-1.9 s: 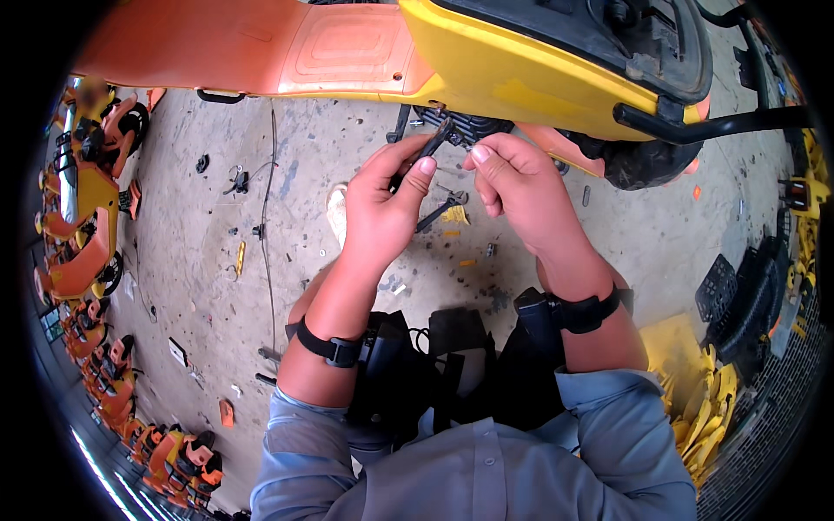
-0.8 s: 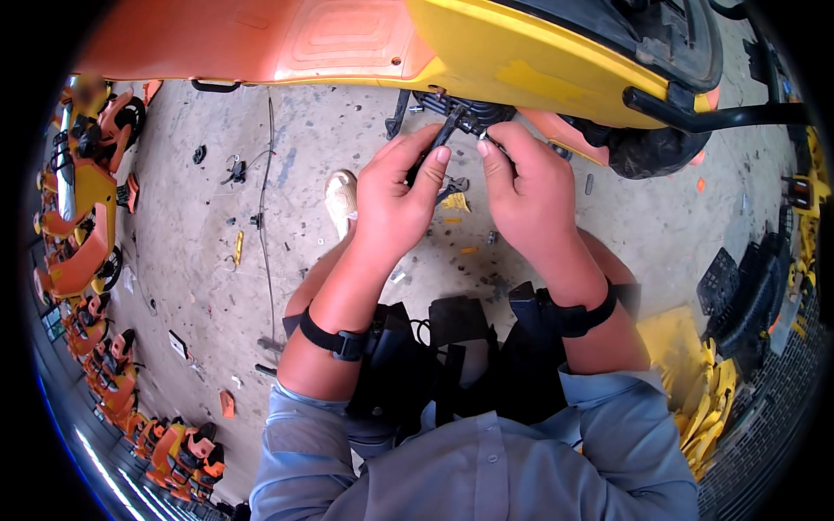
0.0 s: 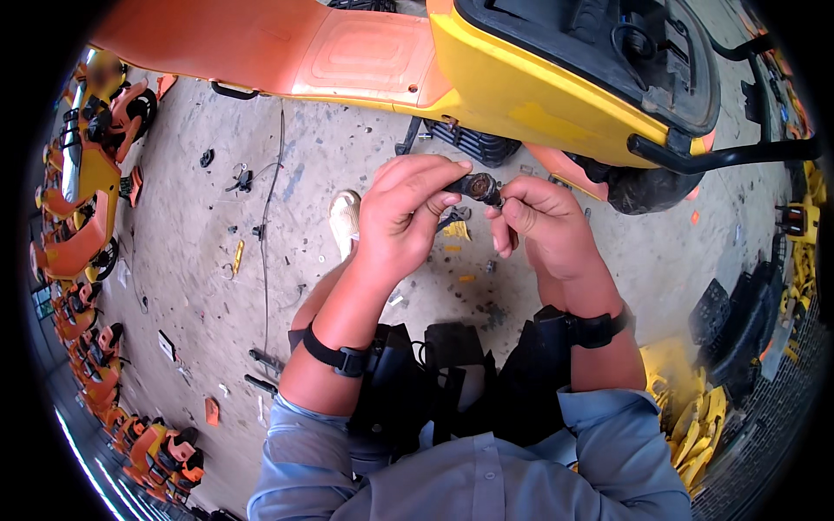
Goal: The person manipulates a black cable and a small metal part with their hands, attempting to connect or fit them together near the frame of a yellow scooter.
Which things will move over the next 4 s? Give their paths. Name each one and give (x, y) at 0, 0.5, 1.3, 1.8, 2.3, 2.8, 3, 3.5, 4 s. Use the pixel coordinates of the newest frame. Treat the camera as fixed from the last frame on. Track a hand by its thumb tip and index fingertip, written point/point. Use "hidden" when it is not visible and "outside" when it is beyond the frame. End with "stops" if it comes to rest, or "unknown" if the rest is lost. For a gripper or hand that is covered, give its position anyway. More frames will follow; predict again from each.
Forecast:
black metal crank arm: (453, 186) (451, 187) (448, 182) (446, 183) (440, 172) (449, 172) stops
small metal crank puller tool: (495, 198) (498, 197) (499, 179) (498, 180) (478, 173) (487, 170) stops
left hand: (450, 193)/(460, 169) (452, 197)/(457, 171) (450, 191)/(456, 165) (453, 194)/(456, 168) (443, 182)/(444, 164) (452, 185)/(447, 167) (450, 183)/(449, 166) (449, 184)/(445, 165) (454, 185)/(449, 171)
right hand: (500, 211)/(497, 215) (495, 207)/(499, 203) (499, 180)/(502, 183) (489, 188)/(500, 177) (489, 179)/(475, 193) (492, 183)/(498, 180) (500, 181)/(491, 191) (498, 169)/(486, 189) (502, 167)/(488, 189)

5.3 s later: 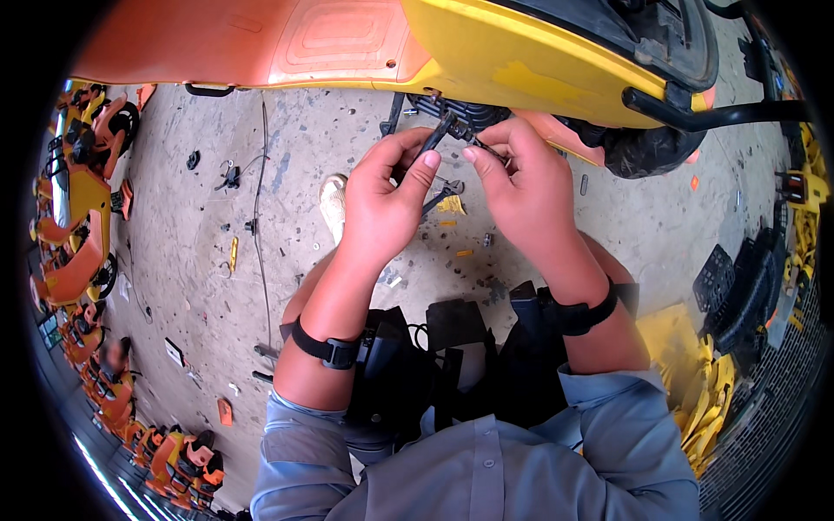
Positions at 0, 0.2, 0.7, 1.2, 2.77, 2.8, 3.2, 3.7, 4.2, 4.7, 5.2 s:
small metal crank puller tool: (474, 141) (474, 145) (472, 144) (464, 142) (459, 136) (458, 137) (467, 135) (466, 137) (466, 135) (461, 135) (456, 136)
left hand: (433, 156)/(429, 140) (435, 160)/(432, 142) (437, 161)/(433, 145) (432, 156)/(429, 140) (428, 155)/(423, 148) (427, 156)/(422, 147) (434, 153)/(424, 139) (435, 151)/(425, 140) (429, 151)/(421, 142) (420, 149)/(416, 143) (415, 151)/(411, 145)
right hand: (471, 148)/(482, 146) (493, 136)/(476, 165) (490, 146)/(482, 167) (474, 151)/(465, 162) (470, 146)/(468, 171) (472, 146)/(471, 173) (470, 146)/(478, 154) (467, 152)/(477, 152) (471, 145)/(464, 155) (471, 141)/(461, 164) (464, 150)/(458, 163)

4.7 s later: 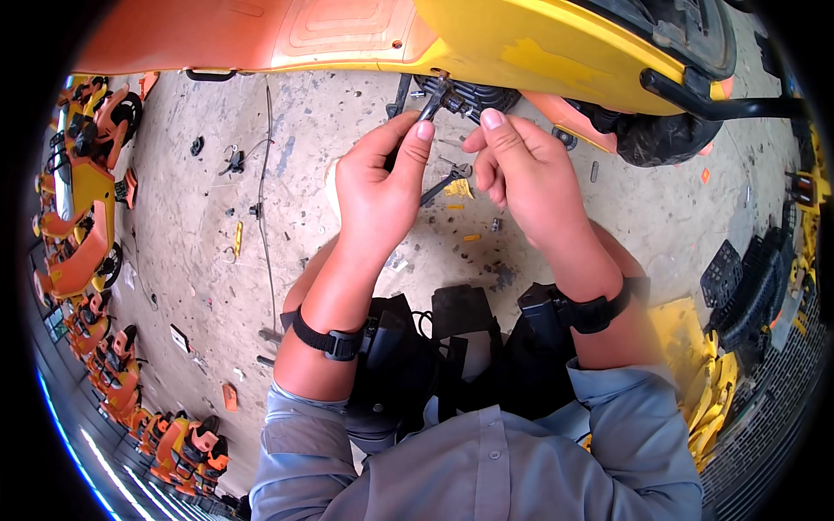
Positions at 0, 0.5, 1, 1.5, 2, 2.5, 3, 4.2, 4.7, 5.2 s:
black metal crank arm: (424, 116) (420, 117) (421, 116) (421, 118) (401, 114) (418, 151) (423, 145) (430, 125) (426, 126) (421, 155)
small metal crank puller tool: (470, 113) (466, 114) (469, 112) (470, 113) (475, 110) (482, 108) (481, 110) (475, 121) (499, 103) (482, 115)
left hand: (427, 128)/(423, 122) (422, 129)/(418, 123) (421, 132)/(414, 122) (423, 133)/(415, 123) (404, 125)/(404, 112) (392, 125)/(445, 142) (405, 130)/(450, 142) (429, 136)/(440, 127) (421, 133)/(441, 132) (398, 124)/(446, 145)
right hand: (482, 120)/(470, 144) (473, 129)/(467, 143) (480, 125)/(467, 137) (486, 122)/(469, 142) (493, 125)/(477, 126) (507, 123)/(477, 138) (508, 127)/(487, 137) (490, 142)/(489, 142) (525, 113)/(500, 127) (502, 131)/(493, 134)

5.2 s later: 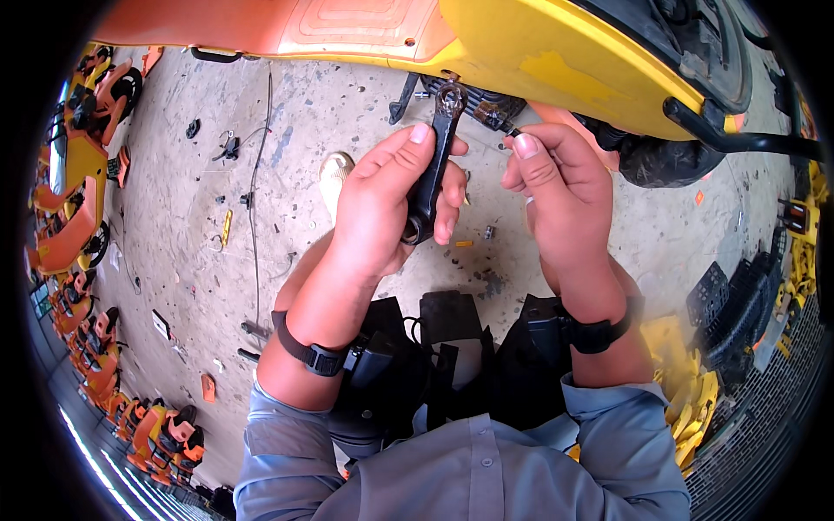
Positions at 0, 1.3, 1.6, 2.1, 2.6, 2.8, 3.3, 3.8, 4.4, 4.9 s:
black metal crank arm: (435, 159) (445, 162) (445, 163) (443, 163) (452, 149) (453, 142) (457, 136) stops
left hand: (416, 124)/(461, 151) (431, 128)/(471, 152) (432, 129)/(472, 153) (426, 134)/(465, 147) (441, 138)/(463, 139) (444, 139)/(460, 135) (452, 145)/(461, 133) stops
right hand: (521, 142)/(510, 145) (519, 136)/(509, 128) (508, 139)/(504, 130) (528, 135)/(503, 147) (545, 121)/(509, 155) (540, 123)/(508, 160) (532, 125)/(505, 163) (530, 128)/(511, 156) (520, 136)/(521, 129) (518, 141)/(523, 130)

